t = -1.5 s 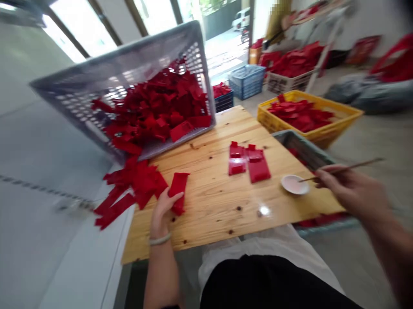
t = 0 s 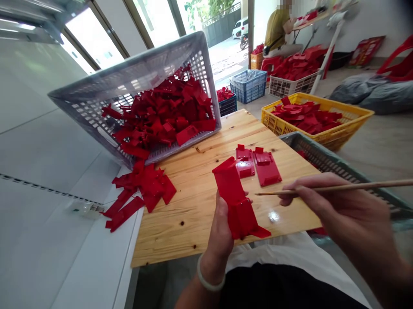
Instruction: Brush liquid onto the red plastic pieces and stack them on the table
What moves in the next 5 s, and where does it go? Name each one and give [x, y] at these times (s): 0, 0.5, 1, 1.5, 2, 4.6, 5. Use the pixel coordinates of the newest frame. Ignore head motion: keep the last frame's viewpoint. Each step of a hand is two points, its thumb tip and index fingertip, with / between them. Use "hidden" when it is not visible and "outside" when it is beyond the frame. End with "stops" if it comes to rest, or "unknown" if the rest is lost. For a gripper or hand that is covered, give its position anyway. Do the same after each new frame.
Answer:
thin wooden brush: [336, 188] [309, 197] [290, 181] [288, 181] [288, 178] [363, 161] [336, 174]
red plastic piece: [236, 199] [237, 203] [238, 206] [237, 203] [238, 202] [261, 160] [261, 160]
red plastic piece: hidden hidden hidden hidden hidden [178, 192] [200, 191]
red plastic piece: hidden hidden hidden hidden hidden [179, 222] [184, 209]
left hand: [219, 196]/[237, 189] [225, 201]/[235, 190] [218, 196]/[246, 197] [217, 194]/[249, 200] [218, 191]/[251, 198] [186, 198]/[182, 193] [194, 185]/[205, 182]
right hand: [294, 189]/[290, 188] [270, 202]/[264, 198] [270, 183]/[265, 187] [271, 183]/[269, 187] [270, 179]/[268, 184] [331, 169]/[334, 169] [319, 174]/[325, 179]

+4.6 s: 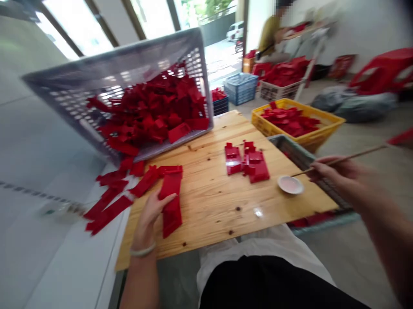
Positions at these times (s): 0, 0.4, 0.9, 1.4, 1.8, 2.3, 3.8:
thin wooden brush: [339, 160] [316, 172] [322, 171] [345, 166] [304, 189] [284, 190] [273, 178]
red plastic piece: [170, 189] [194, 187] [215, 191] [223, 195] [232, 198] [231, 200] [227, 199]
red plastic piece: [172, 217] [178, 203] stops
left hand: [179, 194]/[175, 190] [187, 182]/[198, 179] [202, 182]/[223, 188] [208, 186]/[233, 192] [220, 192]/[234, 192] [220, 192]/[234, 191] [208, 188]/[242, 199]
right hand: [312, 167]/[315, 168] [302, 172]/[307, 177] [305, 171]/[311, 179] [310, 168]/[308, 170] [267, 195]/[260, 191] [256, 196]/[250, 196] [260, 178]/[256, 184]

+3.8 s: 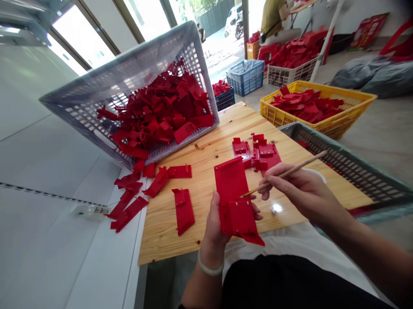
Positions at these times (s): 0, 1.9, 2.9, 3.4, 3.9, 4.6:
thin wooden brush: [284, 175] [331, 163] [349, 159] [316, 194] [292, 192] [290, 182]
red plastic piece: [236, 199] [247, 149] stops
red plastic piece: [183, 210] [185, 210] [218, 195] [241, 210] stops
left hand: [214, 189]/[251, 198] [189, 203]/[179, 198] [205, 185]/[222, 182] [216, 190]/[249, 198] [220, 190]/[238, 186] [220, 187]/[248, 194]
right hand: [269, 176]/[265, 182] [319, 166]/[321, 169] [327, 162]/[331, 167] [271, 194]/[265, 193] [257, 194]/[251, 190] [263, 184]/[260, 187]

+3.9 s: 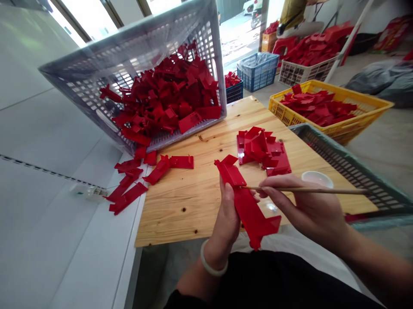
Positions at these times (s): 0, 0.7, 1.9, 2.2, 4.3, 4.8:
thin wooden brush: [307, 190] [305, 179] [300, 179] [301, 176] [346, 166] [341, 176]
red plastic piece: [246, 202] [245, 203] [245, 202] [245, 198] [234, 143] [234, 143]
left hand: [225, 182]/[243, 181] [225, 179]/[253, 189] [225, 180]/[247, 185] [227, 176]/[252, 183] [187, 162]/[185, 159] [178, 166]/[188, 155]
right hand: [267, 189]/[261, 185] [274, 180]/[271, 182] [273, 179]/[271, 183] [277, 177]/[273, 180] [329, 167]/[327, 169] [330, 174]/[331, 176]

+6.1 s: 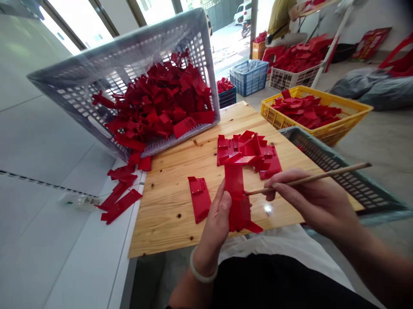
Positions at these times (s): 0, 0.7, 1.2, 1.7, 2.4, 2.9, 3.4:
thin wooden brush: [308, 179] [291, 171] [289, 170] [284, 174] [286, 172] [331, 168] hidden
red plastic piece: [238, 196] [240, 197] [238, 195] [234, 194] [233, 192] [225, 148] [226, 147]
red plastic piece: [199, 199] [199, 199] [199, 199] [199, 199] [199, 199] [199, 199] [198, 216]
left hand: [227, 191]/[230, 179] [223, 188]/[244, 188] [218, 185]/[249, 193] [215, 184]/[251, 199] [215, 179]/[245, 188] [223, 135]/[222, 136] [185, 190]/[179, 182]
right hand: [273, 186]/[267, 185] [275, 173]/[269, 179] [275, 171]/[270, 176] [271, 174]/[266, 181] [275, 171]/[270, 177] [308, 170]/[301, 171] unknown

